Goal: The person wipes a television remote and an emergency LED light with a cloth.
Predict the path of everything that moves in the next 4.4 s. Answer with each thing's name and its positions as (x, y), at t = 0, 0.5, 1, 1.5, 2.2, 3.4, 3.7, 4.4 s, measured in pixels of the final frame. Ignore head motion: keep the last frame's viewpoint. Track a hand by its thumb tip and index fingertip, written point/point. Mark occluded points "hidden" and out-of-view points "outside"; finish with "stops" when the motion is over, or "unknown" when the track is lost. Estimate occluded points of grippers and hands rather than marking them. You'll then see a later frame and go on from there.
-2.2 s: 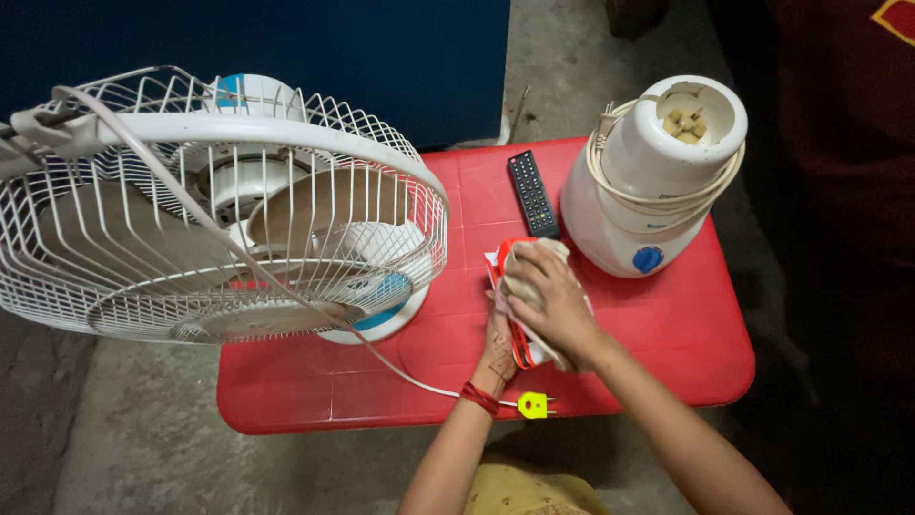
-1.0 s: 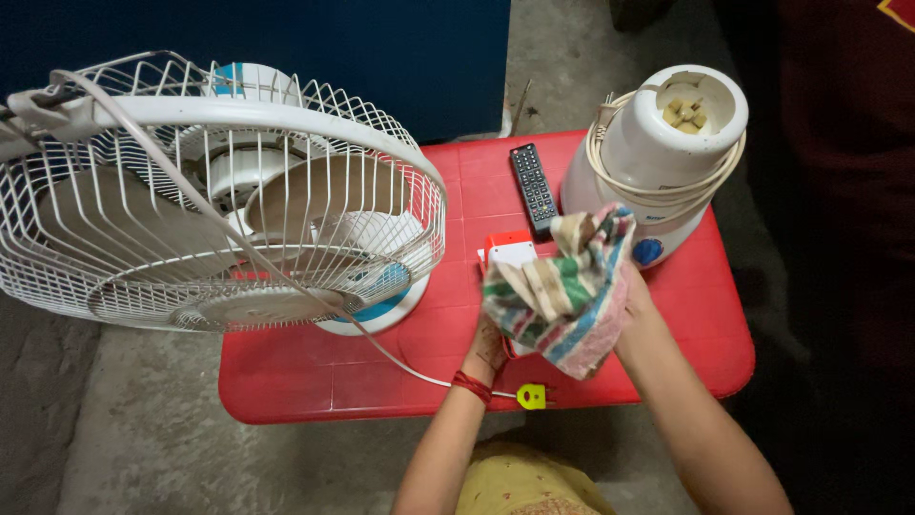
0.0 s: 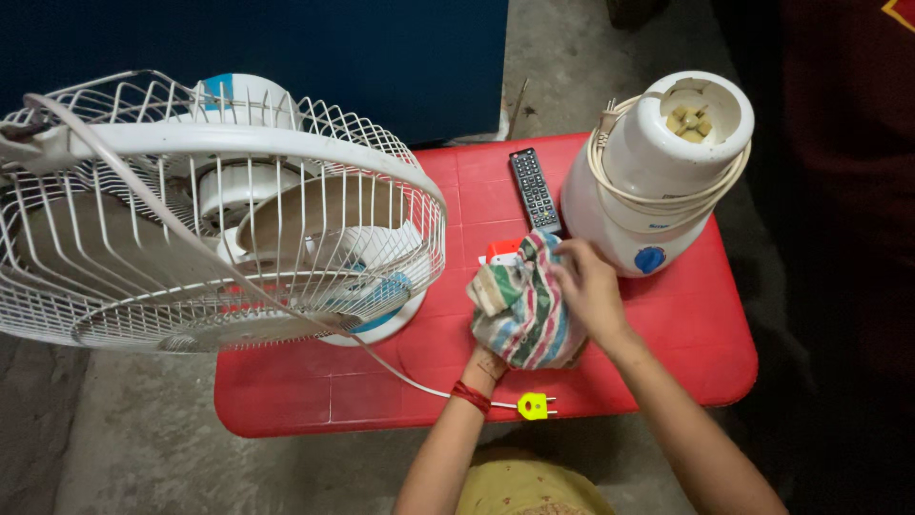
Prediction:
red and white emergency LED light: (503, 257) (492, 261) (501, 269) (510, 278) (513, 285) (532, 305) (521, 284) (515, 274)
multicolored striped cloth: (528, 305) (517, 300) (509, 306) (518, 322) (535, 318) (569, 301) (557, 304) (549, 310)
left hand: (502, 290)/(526, 275) (496, 292)/(523, 274) (492, 295)/(531, 280) (506, 290)/(533, 277) (515, 293)/(488, 257) (530, 300)/(506, 256) (517, 286)/(494, 245) (507, 266)/(494, 241)
right hand: (556, 264)/(560, 246) (499, 306)/(509, 260) (509, 316)/(495, 267) (515, 344)/(517, 312) (525, 284)/(538, 231) (545, 265)/(544, 234) (537, 286)/(554, 244) (560, 265)/(546, 244)

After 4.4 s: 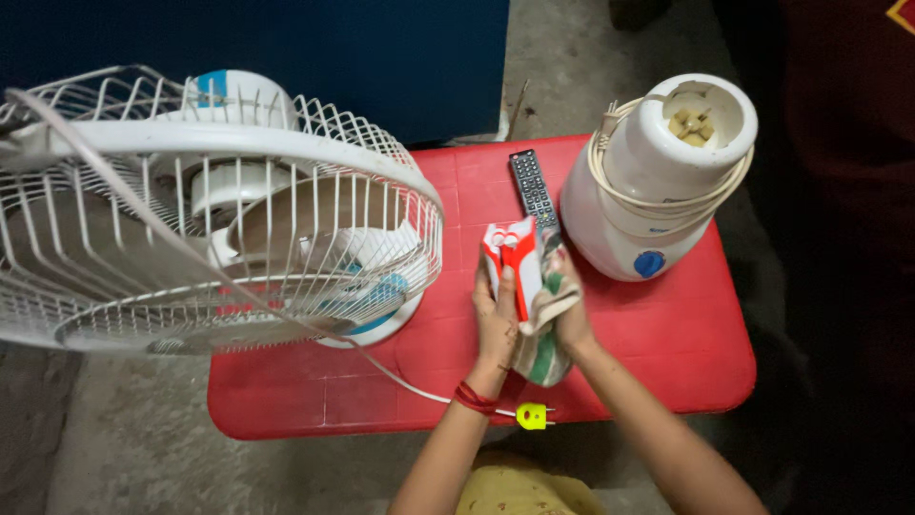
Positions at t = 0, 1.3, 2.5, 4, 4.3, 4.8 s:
red and white emergency LED light: (515, 275) (494, 279) (492, 287) stops
multicolored striped cloth: (549, 312) (533, 312) (597, 315) (576, 276) (572, 282) (569, 296)
left hand: (506, 267)/(494, 241) (515, 273)/(484, 262) (520, 252)/(466, 240) (504, 240)/(510, 233) (495, 255)/(504, 242) (502, 279)/(502, 271)
right hand: (561, 267)/(547, 244) (526, 279)/(528, 245) (644, 285)/(604, 265) (639, 278)/(632, 262) (650, 275)/(644, 256) (640, 281)/(640, 268)

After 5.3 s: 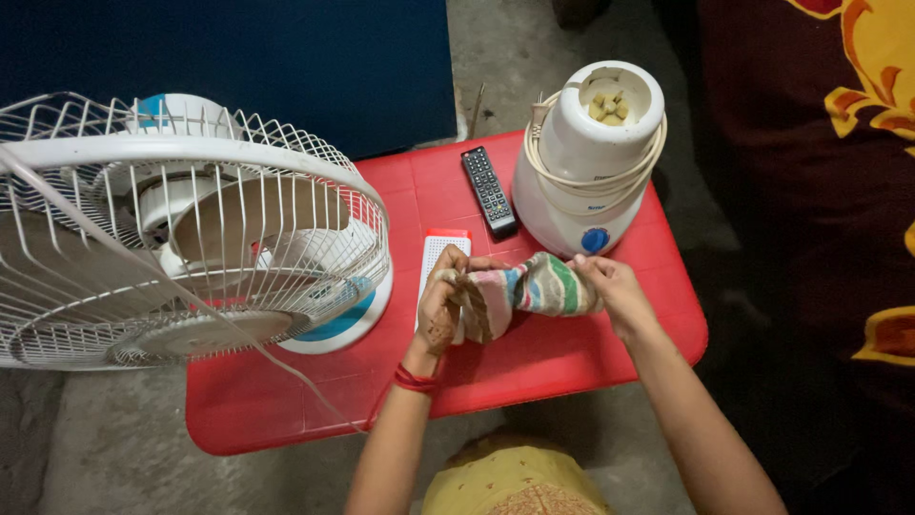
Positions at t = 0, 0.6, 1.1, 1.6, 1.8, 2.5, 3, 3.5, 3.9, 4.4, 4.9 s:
multicolored striped cloth: (523, 290) (525, 279) (541, 272) (569, 299) (564, 287) (559, 285) (563, 286) (579, 290) (572, 309) (571, 310) (530, 323)
left hand: (456, 277)/(459, 274) (446, 282)/(452, 266) (446, 266)/(444, 251) (477, 252)/(473, 228) (487, 235)/(484, 217) (521, 344)/(521, 328) (539, 303)/(535, 285) (520, 253)/(518, 241) (528, 339)/(527, 320) (562, 325)/(544, 280) (544, 324)/(529, 286)
right hand: (580, 259)/(567, 266) (608, 249)/(609, 246) (640, 241)/(642, 235) (663, 230)/(665, 224) (638, 236)/(641, 229) (647, 337)/(624, 318) (636, 266)/(643, 251) (653, 247)/(646, 234) (660, 326)/(649, 319) (619, 302)/(630, 285) (547, 319)/(542, 288)

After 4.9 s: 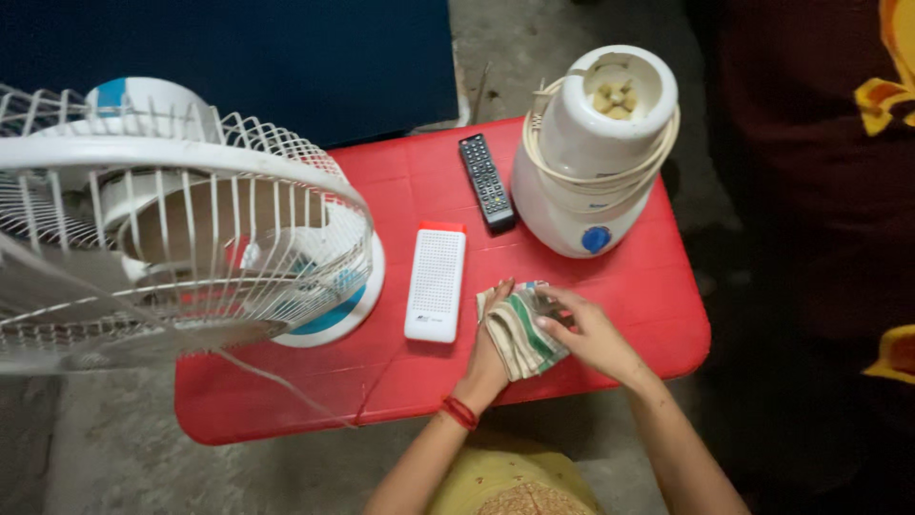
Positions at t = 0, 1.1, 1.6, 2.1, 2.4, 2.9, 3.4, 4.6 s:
red and white emergency LED light: (436, 282) (434, 289) (447, 266) (448, 260) (452, 255) (441, 275) (451, 257) (434, 291)
multicolored striped cloth: (523, 329) (476, 286) (442, 304) (447, 271) (447, 301) (438, 221) (433, 312) (481, 274)
left hand: (537, 330)/(525, 289) (453, 336)/(423, 306) (454, 325)/(405, 298) (466, 322)/(409, 293) (462, 323)/(417, 295) (463, 320)/(403, 289) (448, 325)/(422, 297) (446, 317)/(391, 270)
right hand: (540, 326)/(537, 292) (485, 308)/(485, 265) (446, 340)/(417, 310) (443, 305)/(416, 262) (452, 343)/(421, 302) (431, 258)/(415, 220) (429, 354)/(410, 307) (485, 303)/(480, 264)

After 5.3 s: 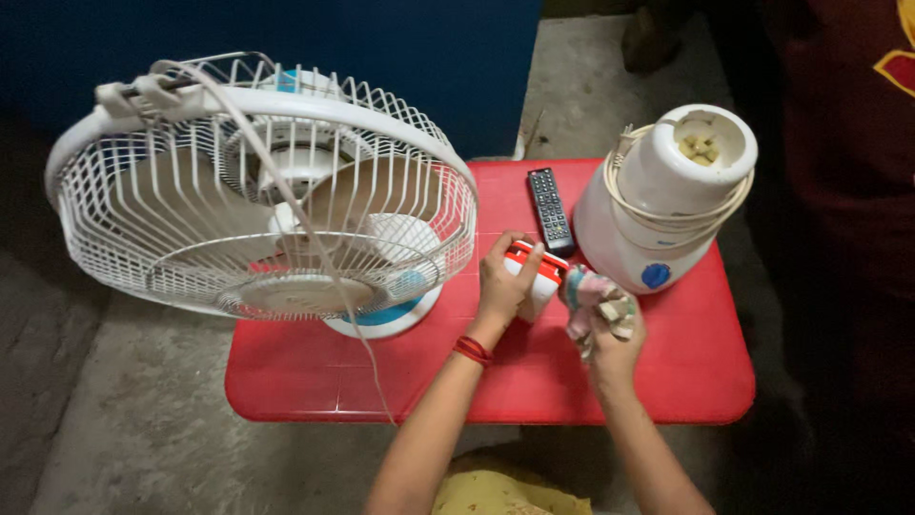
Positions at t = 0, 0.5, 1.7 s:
multicolored striped cloth: (598, 308) (585, 296) (576, 301)
left hand: (541, 249)/(529, 246) (533, 237)/(529, 239) (529, 282)/(518, 245)
right hand: (591, 312)/(607, 292) (561, 299)/(584, 271) (562, 303)/(565, 286)

